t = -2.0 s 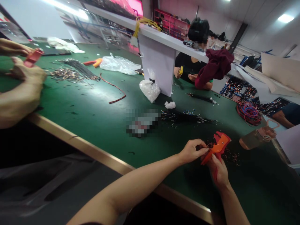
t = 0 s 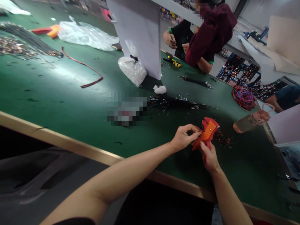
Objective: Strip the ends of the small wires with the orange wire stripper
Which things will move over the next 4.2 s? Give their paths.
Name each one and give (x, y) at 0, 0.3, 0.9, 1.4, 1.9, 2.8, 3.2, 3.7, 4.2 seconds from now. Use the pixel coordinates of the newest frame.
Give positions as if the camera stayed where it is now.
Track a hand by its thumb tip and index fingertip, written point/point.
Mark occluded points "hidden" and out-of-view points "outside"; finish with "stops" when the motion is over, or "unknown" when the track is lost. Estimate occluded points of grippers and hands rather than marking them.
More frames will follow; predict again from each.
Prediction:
small thin wire: (202, 132) (202, 134) (202, 134) (194, 120) (195, 123) (196, 122) (195, 122) (193, 118) (195, 121)
left hand: (200, 133)/(199, 135) (201, 135)/(199, 136) (202, 136)/(200, 137) (196, 120)/(193, 121) (197, 123)/(193, 124) (197, 122)/(195, 123) (197, 121)/(194, 123) (195, 118)/(192, 120) (197, 122)/(194, 123)
right hand: (199, 142)/(197, 139) (199, 142)/(197, 142) (201, 141)/(200, 151) (205, 143)/(199, 141) (202, 146)/(194, 145) (202, 145)/(198, 149) (200, 144)/(199, 151) (201, 143)/(197, 140) (199, 144)/(196, 141)

